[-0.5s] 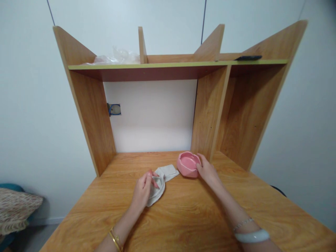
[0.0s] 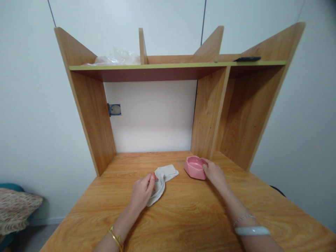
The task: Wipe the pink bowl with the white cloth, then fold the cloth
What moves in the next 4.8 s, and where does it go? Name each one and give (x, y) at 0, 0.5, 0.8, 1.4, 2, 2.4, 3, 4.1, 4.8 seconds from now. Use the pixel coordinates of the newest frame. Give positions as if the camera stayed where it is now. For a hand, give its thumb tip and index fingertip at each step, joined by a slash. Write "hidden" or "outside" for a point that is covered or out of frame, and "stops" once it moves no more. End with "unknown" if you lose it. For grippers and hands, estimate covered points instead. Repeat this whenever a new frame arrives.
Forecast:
left hand: (155, 177)/(158, 182) (149, 175)/(149, 176) (148, 185)/(149, 184) (151, 194)/(150, 191) (140, 185)/(142, 183) (129, 180)/(130, 174) (141, 194)/(148, 187) (133, 190)/(134, 197) (149, 191)/(156, 191)
right hand: (205, 165)/(201, 159) (204, 166)/(201, 161) (200, 160)/(202, 157) (176, 173)/(173, 169) (177, 177)/(181, 181) (180, 182)/(178, 177) (175, 186)/(172, 185) (183, 177)/(184, 176) (182, 183)/(181, 182)

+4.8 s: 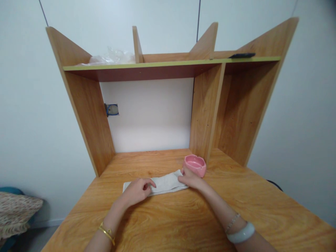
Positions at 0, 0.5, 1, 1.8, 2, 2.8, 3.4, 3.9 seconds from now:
white cloth: (159, 184) (167, 183) (173, 184) (175, 184) (174, 184) (177, 186) (203, 183) (196, 185)
left hand: (149, 190)/(155, 189) (164, 187)/(171, 190) (158, 184)/(164, 183) (150, 184)/(155, 182) (147, 180)/(152, 175) (151, 190)/(160, 185) (150, 191)/(160, 186) (151, 188)/(159, 180)
right hand: (181, 180)/(180, 180) (184, 168)/(184, 166) unknown

